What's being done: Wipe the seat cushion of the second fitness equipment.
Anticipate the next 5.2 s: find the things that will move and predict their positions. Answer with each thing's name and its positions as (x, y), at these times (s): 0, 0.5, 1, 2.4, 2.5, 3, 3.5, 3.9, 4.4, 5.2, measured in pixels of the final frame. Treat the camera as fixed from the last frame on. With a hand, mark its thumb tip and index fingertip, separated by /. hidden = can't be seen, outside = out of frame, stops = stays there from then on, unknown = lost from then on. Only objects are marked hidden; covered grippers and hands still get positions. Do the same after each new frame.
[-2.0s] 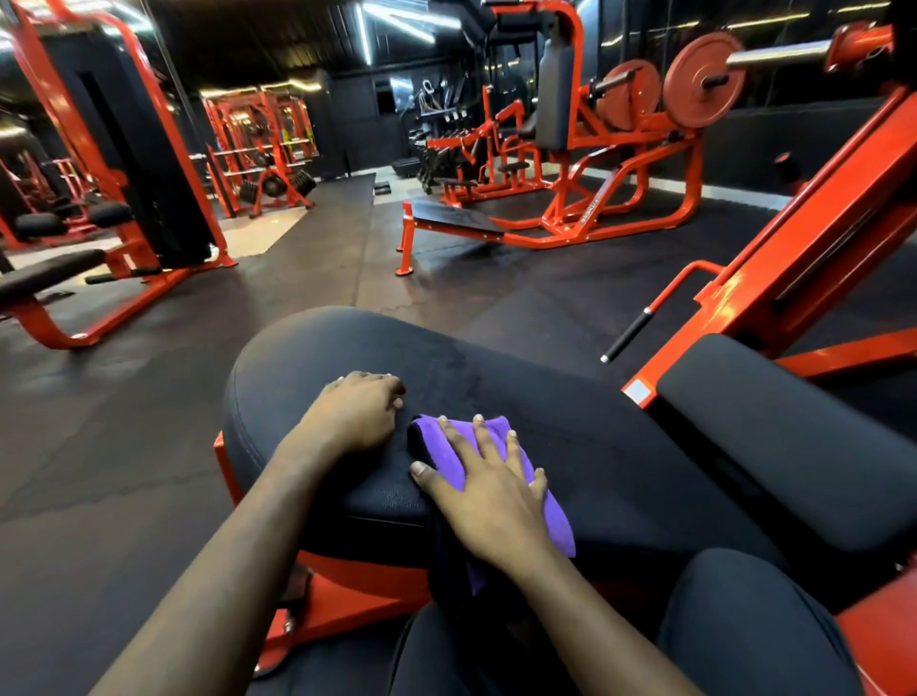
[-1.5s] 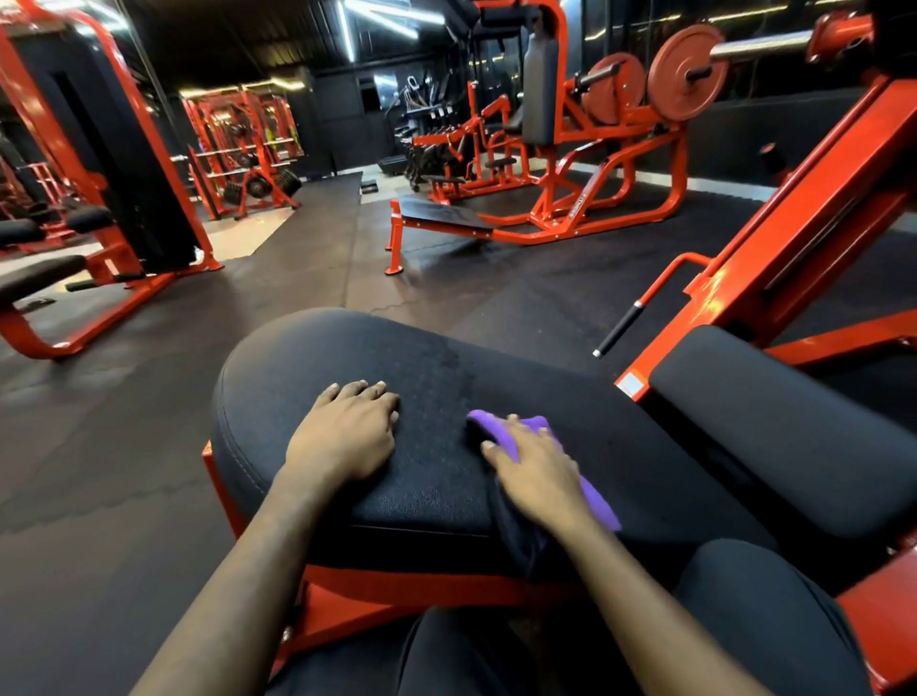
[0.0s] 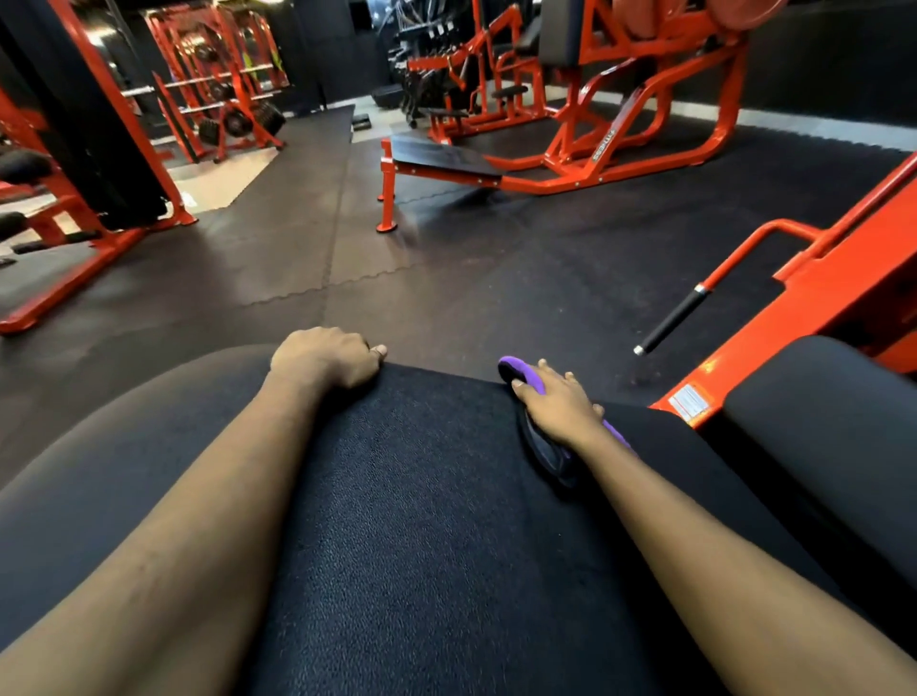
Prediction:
purple and black cleaning cloth: (556, 419) (531, 422) (506, 464) outside outside (463, 448) (515, 412) (395, 419) (627, 586) outside
left hand: (381, 344)/(358, 351) (379, 342)/(357, 354) (402, 358)/(394, 358) outside/(422, 674) outside/(367, 681) outside/(225, 629) outside/(214, 661) outside/(217, 658) outside outside
right hand: (517, 381)/(527, 362) (493, 392)/(493, 361) (451, 455)/(442, 400) outside/(657, 637) outside/(547, 664) (397, 430)/(398, 392) (490, 413)/(481, 387) (322, 415)/(313, 383) (545, 550)/(536, 511) outside/(641, 669)

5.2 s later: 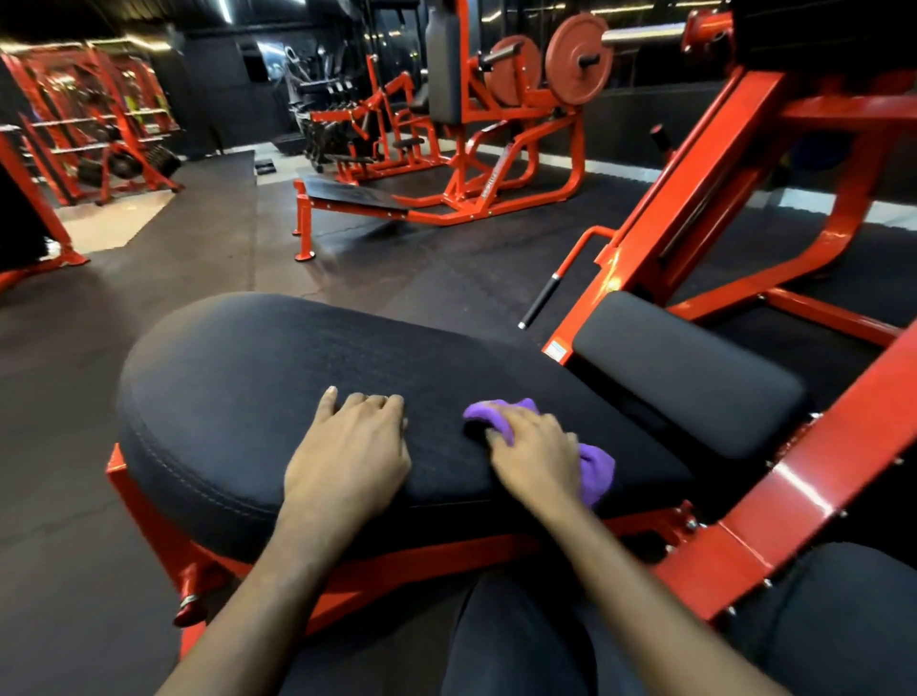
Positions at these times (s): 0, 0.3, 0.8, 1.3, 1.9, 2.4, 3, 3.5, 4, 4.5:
purple and black cleaning cloth: (542, 449) (547, 452) (541, 445) (625, 448) (599, 446) (546, 396) (547, 385) (498, 353) (518, 356) (541, 360)
left hand: (399, 416)/(398, 427) (396, 418)/(397, 429) (440, 410)/(439, 416) (515, 411)/(508, 413) (494, 388)/(490, 385) (457, 340)/(447, 336) (455, 333)/(443, 335) (438, 322)/(431, 334) stops
right hand: (497, 430)/(493, 405) (521, 440)/(522, 406) (497, 442)/(489, 402) (580, 427)/(576, 413) (578, 425)/(560, 400) (512, 362)/(514, 347) (517, 378)/(512, 354) (472, 336)/(468, 324) (495, 336)/(495, 332) (524, 341)/(527, 340)

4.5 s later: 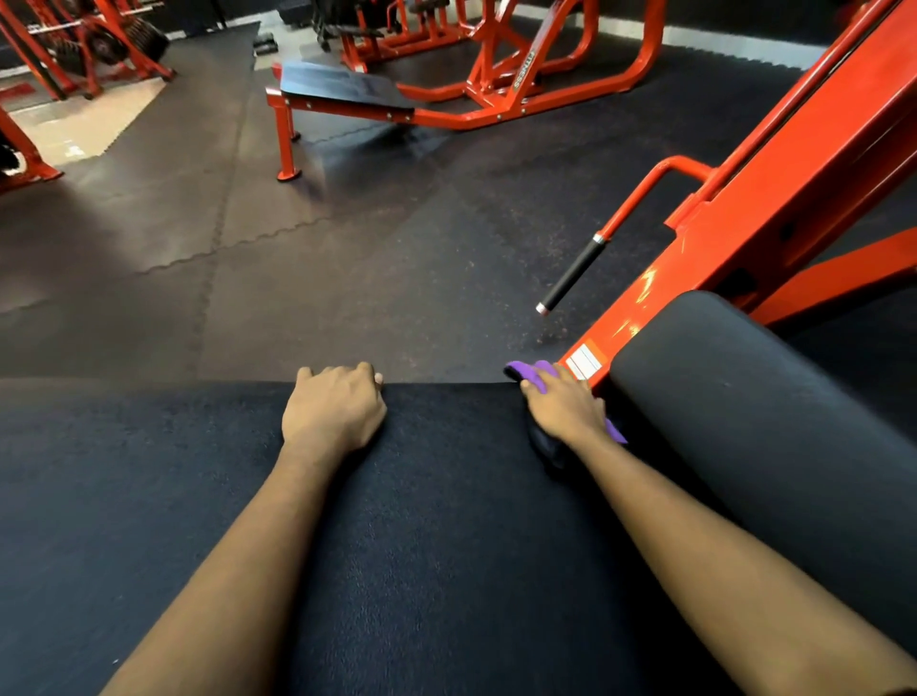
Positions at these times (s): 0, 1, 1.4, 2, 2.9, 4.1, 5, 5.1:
purple and black cleaning cloth: (559, 412) (620, 481) (617, 524) outside outside outside outside outside
left hand: (373, 369)/(361, 391) (376, 374)/(365, 394) (399, 409)/(395, 403) (490, 517)/(484, 496) (509, 550)/(503, 534) outside outside outside
right hand: (533, 382)/(541, 369) (589, 452)/(604, 425) (554, 494)/(554, 461) (722, 646)/(729, 610) outside/(764, 665) outside outside outside

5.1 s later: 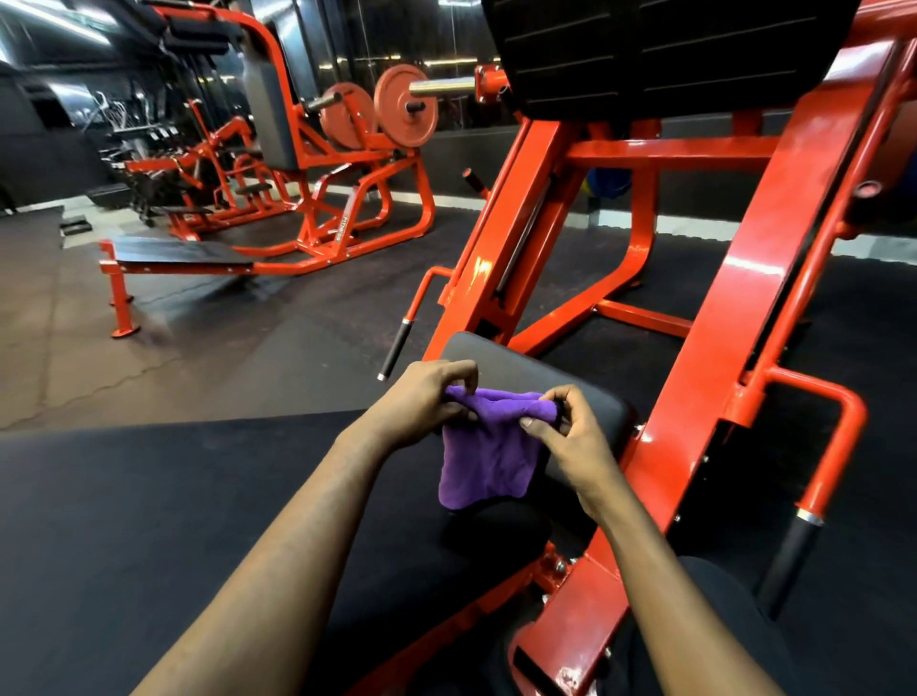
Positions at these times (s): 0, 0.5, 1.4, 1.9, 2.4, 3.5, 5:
purple and black cleaning cloth: (491, 443) (521, 419) (478, 460) (454, 442) (423, 416) (386, 398) (268, 408)
left hand: (468, 421)/(460, 398) (487, 388)/(471, 381) (416, 450)/(413, 439) (401, 436)/(396, 426) (347, 408)/(338, 414) (320, 404)/(311, 418) (81, 419)/(77, 441)
right hand: (526, 424)/(540, 412) (532, 419)/(536, 393) (479, 460)/(488, 481) (443, 436)/(450, 460) (410, 412)/(416, 430) (360, 404)/(366, 407) (253, 416)/(258, 402)

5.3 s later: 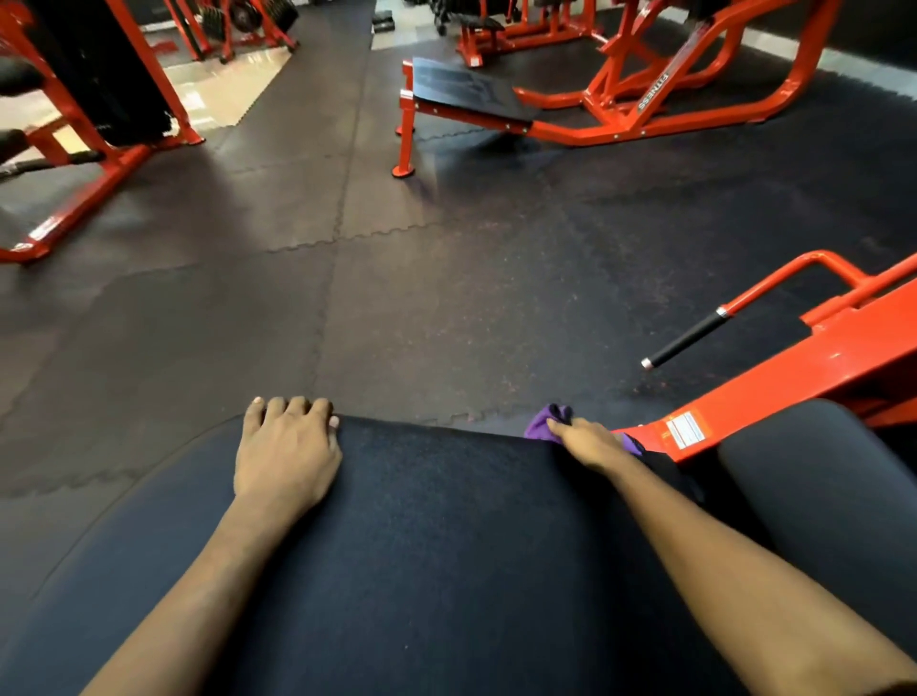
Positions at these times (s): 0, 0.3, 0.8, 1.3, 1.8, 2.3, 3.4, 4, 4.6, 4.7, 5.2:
purple and black cleaning cloth: (573, 433) (422, 410) (461, 426) (425, 435) (288, 403) (203, 418) outside outside outside outside outside
left hand: (324, 418)/(317, 421) (281, 416)/(276, 421) (246, 418)/(248, 418) (210, 434)/(223, 417) (134, 495)/(144, 449) (55, 565)/(59, 513) outside outside outside outside outside
right hand: (539, 421)/(555, 426) (393, 402)/(405, 421) (409, 425)/(419, 416) (393, 448)/(403, 418) (273, 403)/(299, 407) (163, 423)/(205, 423) outside/(25, 649) outside outside outside unknown

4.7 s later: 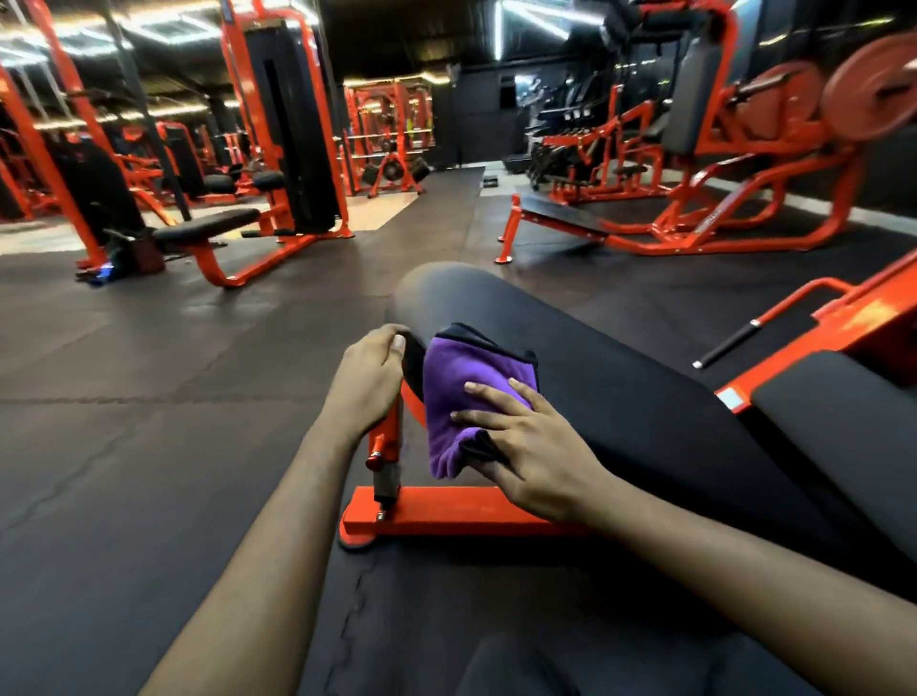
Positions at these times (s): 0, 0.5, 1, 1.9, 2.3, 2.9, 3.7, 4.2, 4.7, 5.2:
purple and black cleaning cloth: (477, 397) (587, 355) (547, 412) (662, 473) (721, 500) (832, 553) (792, 487) (694, 426) (569, 343) (610, 342)
left hand: (396, 340)/(409, 337) (404, 350)/(421, 328) (461, 352)/(468, 345) (566, 386)/(561, 383) (617, 422)/(611, 425) (681, 458)/(660, 448) (642, 404)/(635, 396) (548, 378)/(535, 370) (487, 336)/(480, 327) (489, 332)/(484, 325)
right hand: (468, 452)/(463, 440) (621, 326)/(597, 365) (497, 417)/(512, 379) (643, 450)/(669, 437) (680, 463)/(715, 456) (840, 515)/(838, 534) (709, 454)/(710, 429) (644, 411)/(654, 384) (530, 337)/(527, 310) (564, 327)/(565, 312)

